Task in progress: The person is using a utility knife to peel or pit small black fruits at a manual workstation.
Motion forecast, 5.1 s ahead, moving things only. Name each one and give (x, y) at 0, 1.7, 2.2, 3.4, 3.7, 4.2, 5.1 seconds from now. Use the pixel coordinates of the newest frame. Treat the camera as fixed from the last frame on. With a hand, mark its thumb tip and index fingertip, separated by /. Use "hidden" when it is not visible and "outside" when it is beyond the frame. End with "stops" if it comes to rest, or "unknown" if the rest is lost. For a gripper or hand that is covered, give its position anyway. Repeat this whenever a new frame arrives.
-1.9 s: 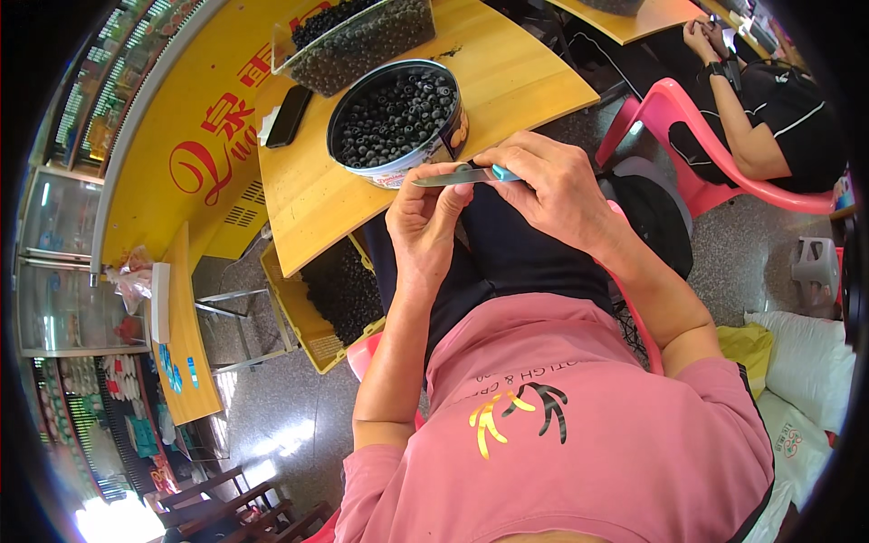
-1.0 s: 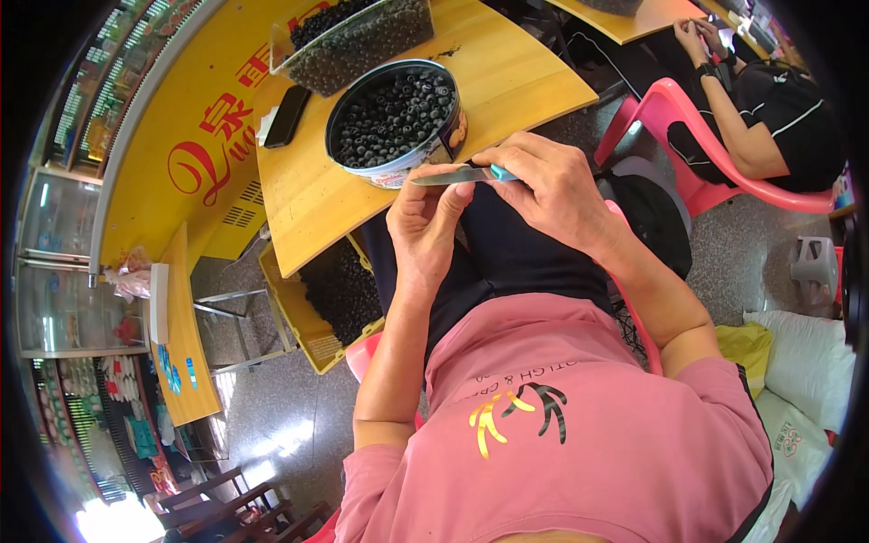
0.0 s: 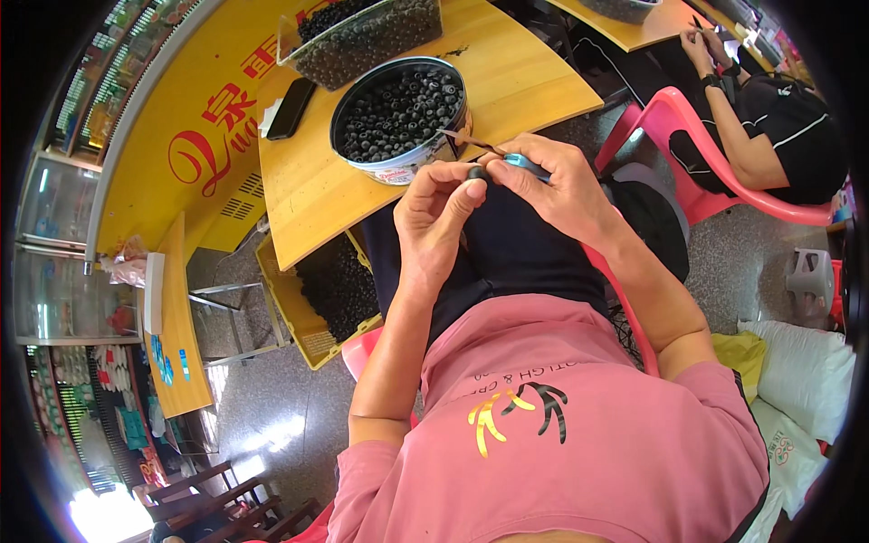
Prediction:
blue-handled knife: (500, 153) (507, 161) (481, 188) (521, 128) (524, 123) (524, 124) (514, 146)
small black fruit: (477, 174) (480, 201) (460, 180) hidden hidden hidden hidden
left hand: (480, 188)/(475, 174) (478, 208)/(476, 198) (457, 191)/(458, 180) (394, 100)/(393, 93) (415, 111)/(410, 103) (429, 114)/(423, 104) (489, 188)/(477, 174)
right hand: (498, 174)/(497, 157) (492, 183)/(483, 184) (486, 190)/(479, 174) (519, 140)/(515, 133) (522, 135)/(517, 130) (513, 139)/(503, 137) (492, 165)/(489, 167)

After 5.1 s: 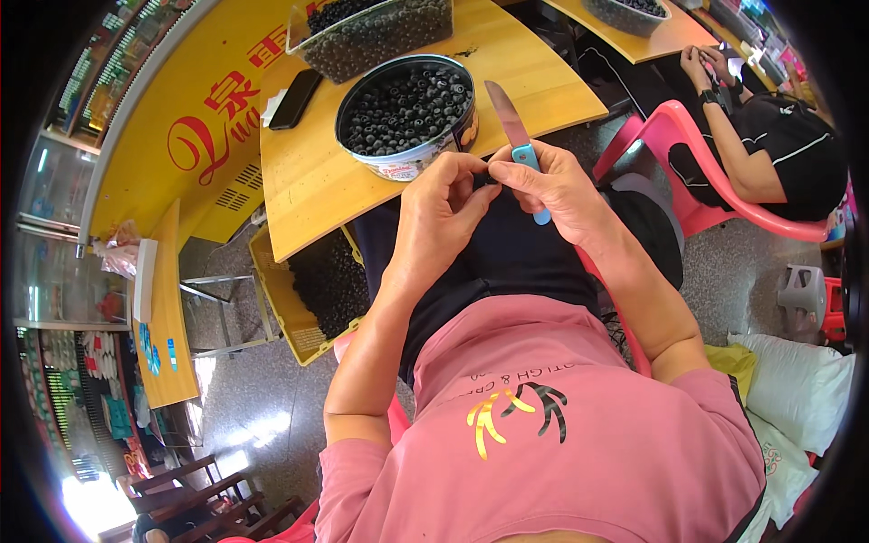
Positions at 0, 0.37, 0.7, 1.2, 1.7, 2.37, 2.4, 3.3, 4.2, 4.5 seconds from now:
blue-handled knife: (521, 148) (518, 151) (516, 153) (514, 154) (512, 156) (511, 157) (511, 157) (507, 161) (483, 182) (516, 155)
small black fruit: (485, 175) (482, 176) (482, 180) (481, 178) (473, 181) (478, 186) (478, 186) (468, 189) (460, 195) (380, 241)
left hand: (494, 188)/(482, 173) (488, 189)/(477, 173) (492, 189)/(480, 173) (486, 189)/(477, 178) (476, 190)/(471, 176) (479, 198)/(473, 185) (478, 199)/(473, 186) (462, 196)/(465, 187) (455, 199)/(458, 192) (366, 244)/(383, 240)
right hand: (499, 165)/(495, 168) (500, 165)/(493, 169) (499, 168)/(493, 172) (494, 170)/(489, 170) (489, 171)/(487, 174) (489, 176)/(487, 180) (488, 177)/(486, 181) (487, 181)/(480, 182) (489, 185)/(482, 172) (510, 160)/(507, 152)

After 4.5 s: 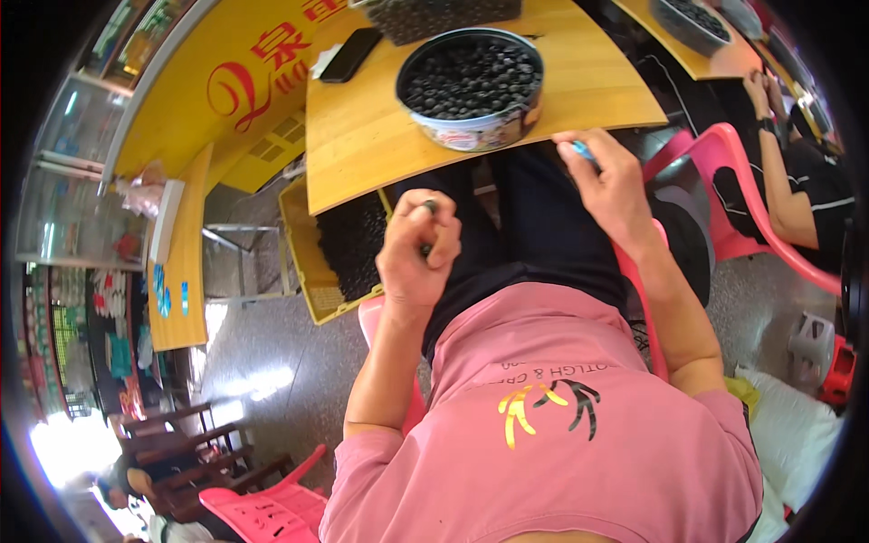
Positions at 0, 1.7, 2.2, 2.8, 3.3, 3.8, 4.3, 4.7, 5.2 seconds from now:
blue-handled knife: (577, 145) (596, 122) (594, 122) (590, 122) (590, 123) (592, 133) (583, 141) stops
left hand: (414, 208)/(433, 206) (722, 465)/(733, 500) (717, 482)/(709, 540) (438, 103)/(429, 97) (480, 72)/(484, 74) (537, 147)/(542, 127) (550, 178)/(563, 137) (552, 171)/(542, 147) (551, 169)/(542, 156)
right hand: (570, 149)/(568, 140) (588, 133)/(581, 126) (587, 131)/(582, 127) (584, 131)/(581, 125) (584, 134)/(577, 129) (578, 135)/(564, 142) (554, 159)/(550, 151) (569, 142)/(553, 145) (566, 145)/(555, 146)

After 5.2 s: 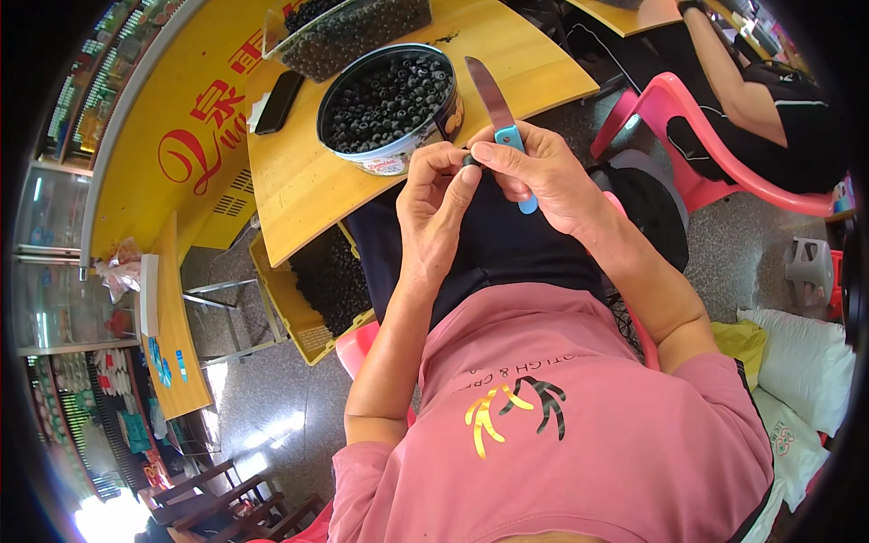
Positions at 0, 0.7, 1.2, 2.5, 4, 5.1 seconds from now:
blue-handled knife: (505, 132) (495, 140) (478, 166) (472, 169) (487, 149) (501, 135)
small black fruit: (471, 160) (457, 162) (454, 162) (454, 165) (449, 179) (307, 150)
left hand: (477, 172)/(467, 161) (457, 172)/(453, 162) (456, 174)/(449, 160) (456, 177)/(447, 163) (448, 189)/(447, 176) (289, 151)/(299, 136)
right hand: (484, 146)/(475, 148) (485, 153)/(486, 145) (490, 169)/(484, 151) (485, 171)/(477, 153) (485, 158)/(485, 144) (495, 146)/(497, 137)

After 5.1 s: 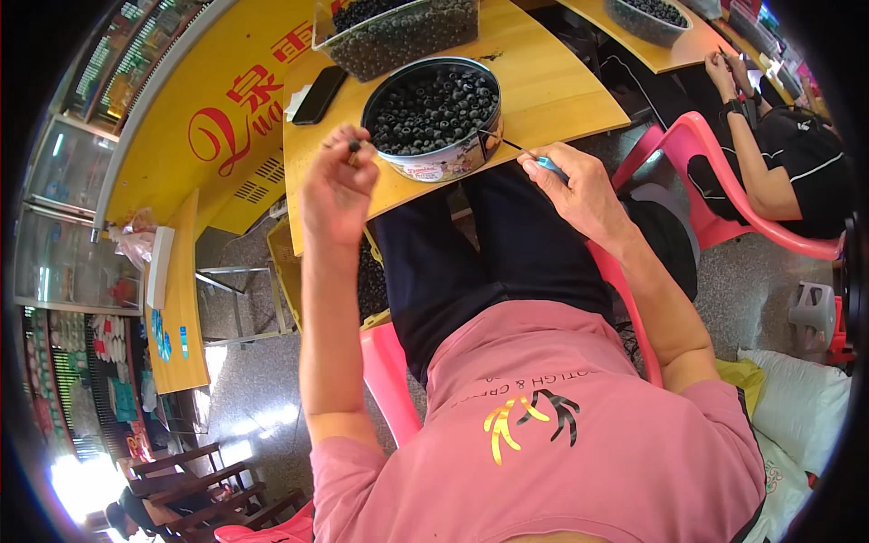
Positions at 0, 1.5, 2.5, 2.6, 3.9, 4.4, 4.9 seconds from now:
blue-handled knife: (538, 157) (545, 152) (552, 153) (552, 153) (542, 165) (563, 143) (564, 141)
small black fruit: hidden hidden (513, 176) (513, 176) (507, 200) hidden hidden
left hand: (337, 143)/(348, 130) (405, 129)/(403, 120) (513, 191)/(509, 181) (515, 189)/(512, 180) (495, 211)/(495, 196) (254, 192)/(243, 183) (399, 129)/(400, 121)
right hand: (532, 167)/(534, 159) (541, 160)/(542, 151) (526, 170)/(522, 168) (527, 169)/(523, 169) (521, 185)/(520, 185) (547, 155)/(539, 156) (550, 152)/(540, 155)

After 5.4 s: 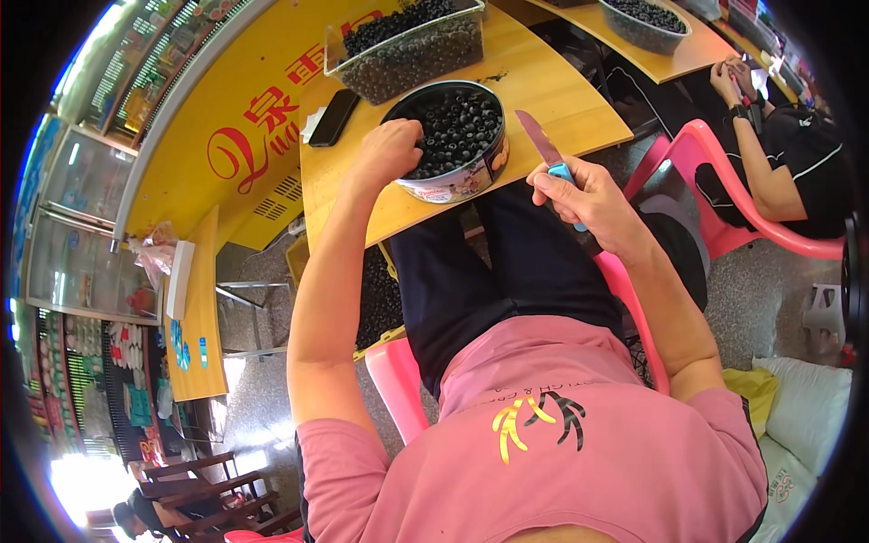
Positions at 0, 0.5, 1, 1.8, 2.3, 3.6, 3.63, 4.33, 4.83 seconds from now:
small black fruit: hidden (495, 169) (520, 187) (521, 190) (451, 187) hidden hidden hidden hidden
left hand: (413, 148)/(415, 139) (483, 171)/(481, 151) (515, 200)/(516, 178) (520, 203)/(520, 187) (442, 201)/(439, 185) (423, 143)/(426, 129) (423, 142)/(426, 127) (521, 194)/(515, 165) (528, 194)/(528, 178)

